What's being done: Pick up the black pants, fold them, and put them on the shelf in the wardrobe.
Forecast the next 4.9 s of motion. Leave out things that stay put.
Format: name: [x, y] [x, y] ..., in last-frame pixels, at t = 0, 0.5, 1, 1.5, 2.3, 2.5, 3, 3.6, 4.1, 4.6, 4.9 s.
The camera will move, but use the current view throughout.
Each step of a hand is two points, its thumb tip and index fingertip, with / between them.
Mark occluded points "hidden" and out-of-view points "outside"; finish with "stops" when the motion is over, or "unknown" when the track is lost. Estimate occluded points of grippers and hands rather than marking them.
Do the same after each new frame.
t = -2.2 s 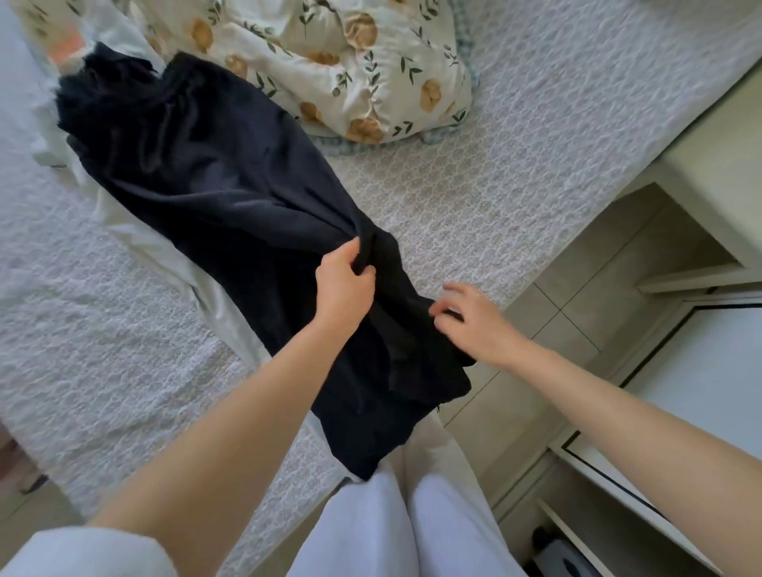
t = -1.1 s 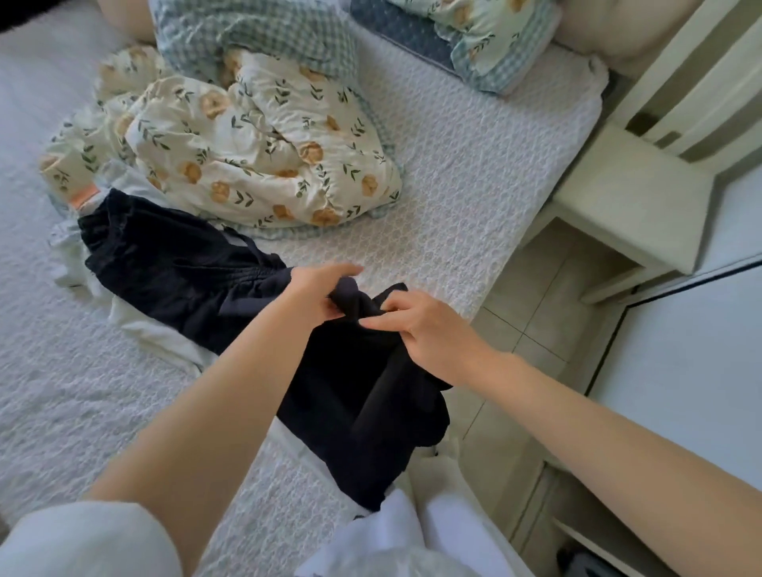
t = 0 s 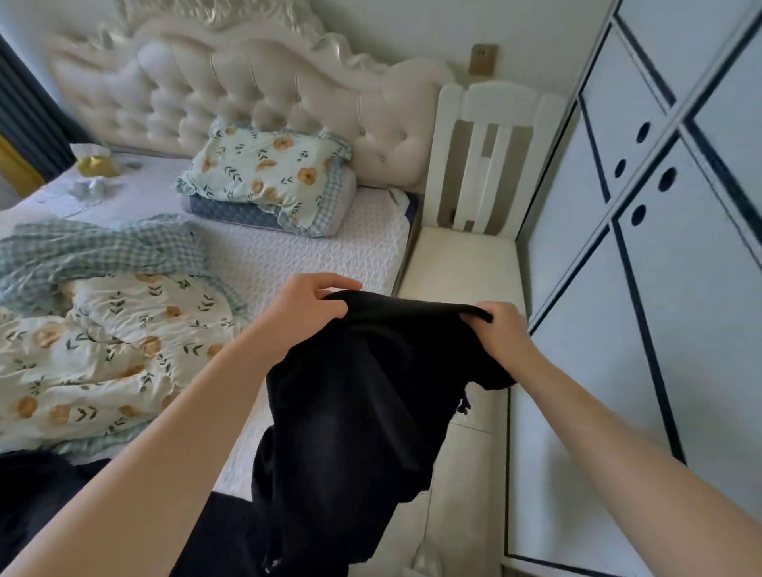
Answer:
black drawstring pants: [357, 416] [459, 296] [483, 211] [496, 150] [445, 199] [452, 207] [454, 215] [425, 210] [443, 184] [469, 174] [465, 202]
left hand: [341, 312]/[366, 287] [471, 219]/[497, 158] [506, 126]/[511, 124] [518, 8]/[538, 6] [401, 50]/[390, 63] [392, 95]/[376, 97] [373, 125]/[374, 119] [361, 126]/[368, 125] [388, 107]/[391, 105] [421, 132]/[421, 133] [424, 167]/[421, 171]
right hand: [463, 311]/[470, 331] [479, 184]/[490, 186] [551, 106]/[585, 83] [518, 195]/[526, 185] [593, 124]/[596, 128] [590, 92]/[599, 100] [572, 107]/[583, 118] [549, 137]/[557, 120] [542, 97]/[556, 87] [528, 130]/[536, 128] [514, 169]/[519, 169]

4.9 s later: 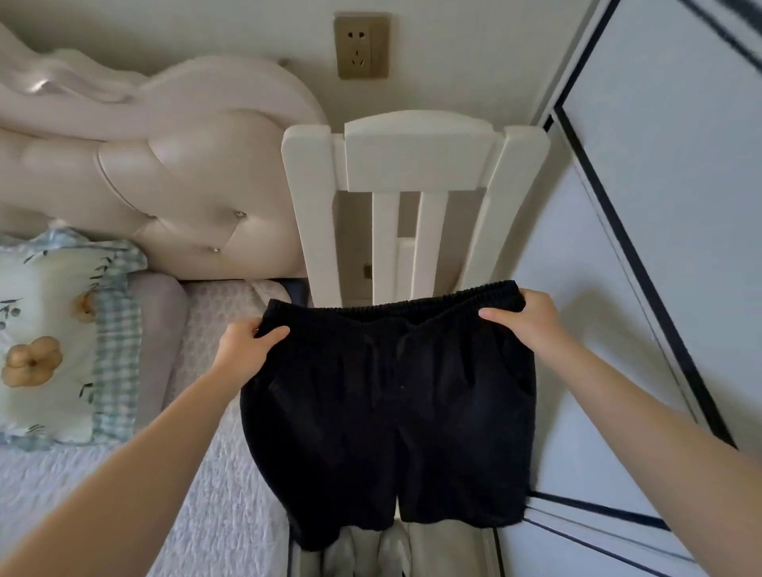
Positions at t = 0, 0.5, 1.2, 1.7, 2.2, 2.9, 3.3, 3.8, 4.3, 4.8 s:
black drawstring pants: [393, 416] [387, 410] [378, 413] [362, 425] [372, 426] [365, 433] [368, 429] [365, 428] [351, 429] [393, 304]
left hand: [287, 327]/[285, 332] [319, 332]/[313, 343] [350, 339]/[345, 339] [360, 340]/[351, 340] [360, 369]/[366, 356] [356, 373]/[364, 366] [340, 386]/[346, 365] [331, 360]/[341, 349] [316, 235]/[330, 195] unknown
right hand: [478, 313]/[488, 307] [444, 329]/[449, 330] [405, 332]/[412, 330] [363, 373]/[352, 350] [407, 370]/[405, 330] [397, 388]/[390, 375] [409, 370]/[419, 369] [443, 361]/[463, 354] [540, 281]/[503, 251] unknown

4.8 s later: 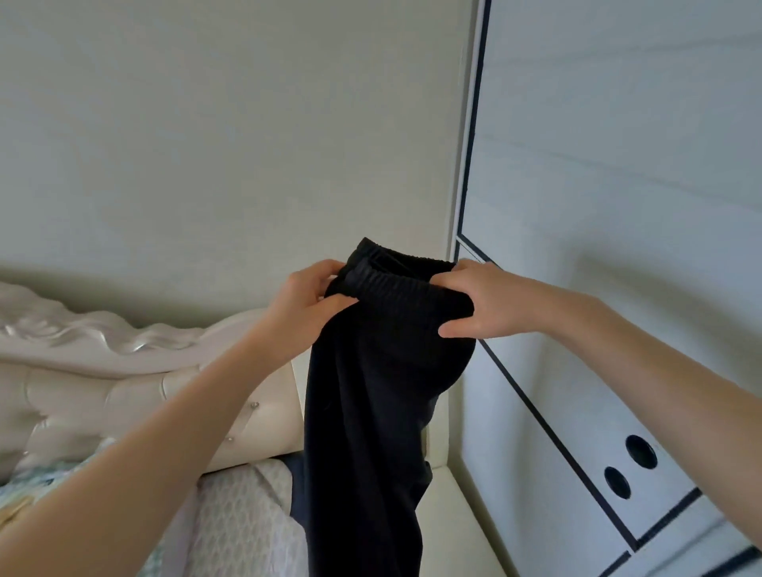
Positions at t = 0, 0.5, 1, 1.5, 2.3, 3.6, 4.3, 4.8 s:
black drawstring pants: [371, 416] [358, 364] [336, 313] [384, 329] [392, 287] [383, 374] [384, 382] [390, 408]
left hand: [348, 299]/[361, 280] [330, 216]/[339, 205] [319, 141]/[329, 126] [323, 183]/[334, 175] [285, 94]/[294, 132] [332, 326]/[327, 328] [317, 331]/[322, 329] [357, 401]/[345, 396]
right hand: [437, 330]/[424, 307] [457, 276]/[452, 263] [440, 239]/[434, 240] [473, 190]/[468, 172] [474, 80]/[471, 118] [406, 306]/[410, 307] [417, 317]/[415, 316] [434, 394]/[441, 374]

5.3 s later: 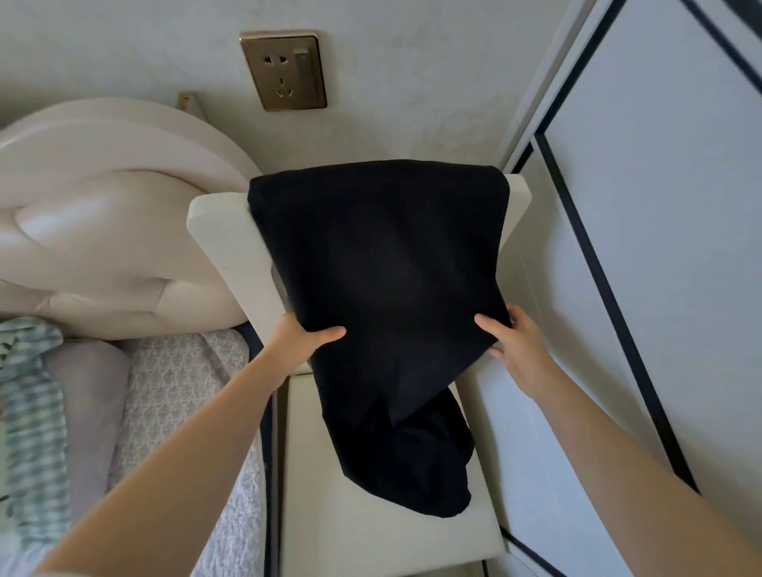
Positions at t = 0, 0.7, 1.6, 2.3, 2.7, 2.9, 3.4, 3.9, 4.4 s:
black drawstring pants: [387, 327] [379, 332] [372, 358] [364, 434] [400, 441] [402, 447] [407, 459] [405, 499] [406, 518]
left hand: [345, 328]/[321, 307] [318, 405]/[296, 391] [334, 560]/[355, 538] [262, 567]/outside outside/[324, 565] outside outside outside outside
right hand: [476, 318]/[479, 309] [472, 348]/[470, 335] [420, 423]/[415, 420] [424, 509]/[384, 504] outside/[469, 560] outside/[497, 559] outside outside outside

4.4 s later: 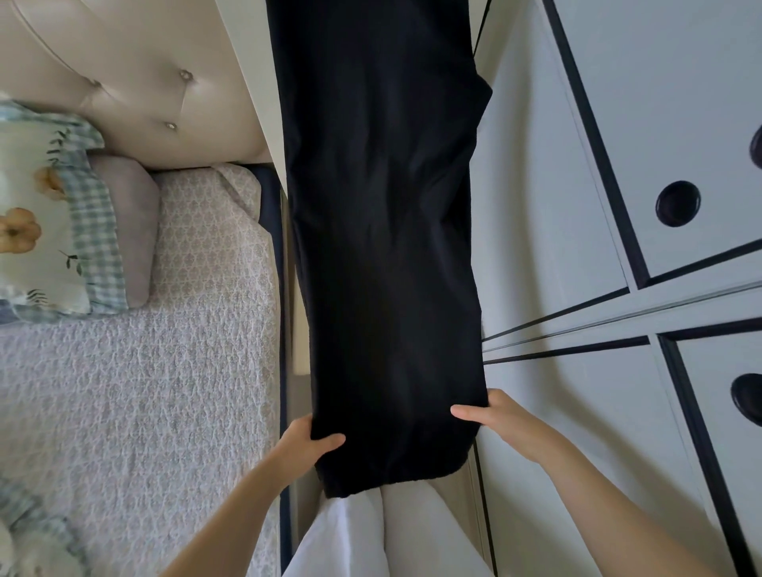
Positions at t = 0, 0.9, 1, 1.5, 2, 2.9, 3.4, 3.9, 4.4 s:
black drawstring pants: [387, 244] [377, 156] [374, 132] [369, 80] [368, 58] [364, 57] [365, 51] [365, 66] [342, 36]
left hand: [344, 438]/[341, 422] [313, 312]/[336, 304] [303, 292]/[329, 276] [312, 187]/[319, 170] [302, 108]/[307, 108] [317, 51]/[296, 47] [305, 46]/[314, 66] [288, 8]/[310, 38] [218, 37]/[254, 63]
right hand: [448, 408]/[445, 389] [460, 296]/[442, 288] [461, 272]/[441, 260] [435, 178]/[429, 160] [440, 106]/[436, 94] [432, 73]/[447, 54] [441, 55]/[435, 57] [452, 13]/[436, 28] [456, 8]/[429, 25]

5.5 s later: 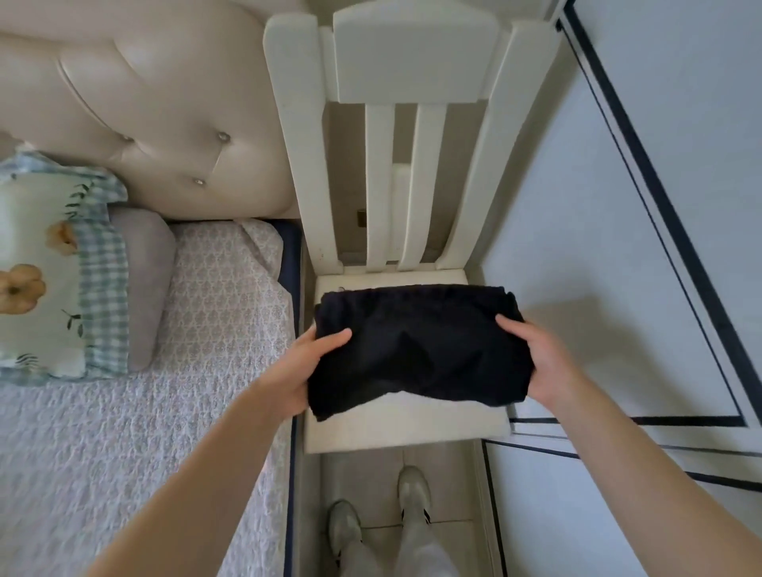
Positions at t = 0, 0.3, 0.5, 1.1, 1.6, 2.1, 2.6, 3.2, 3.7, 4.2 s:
black drawstring pants: [419, 345] [419, 339] [406, 414] [398, 366] [398, 385] [404, 393] [401, 394] [400, 423] [391, 430] [392, 420]
left hand: [354, 335]/[355, 323] [344, 343]/[352, 323] [344, 394]/[351, 390] [358, 361]/[360, 365] [366, 439]/[361, 442] [357, 400]/[373, 420] [386, 488]/[375, 478] [367, 529]/[366, 523] [373, 534]/[377, 525] [368, 499]/[380, 500]
right hand: [492, 318]/[484, 308] [510, 337]/[499, 319] [467, 389]/[461, 393] [453, 335]/[450, 331] [452, 400]/[453, 408] [468, 379]/[467, 375] [459, 399]/[461, 401] [477, 423]/[480, 420] [465, 465]/[432, 430] [458, 445]/[426, 429]

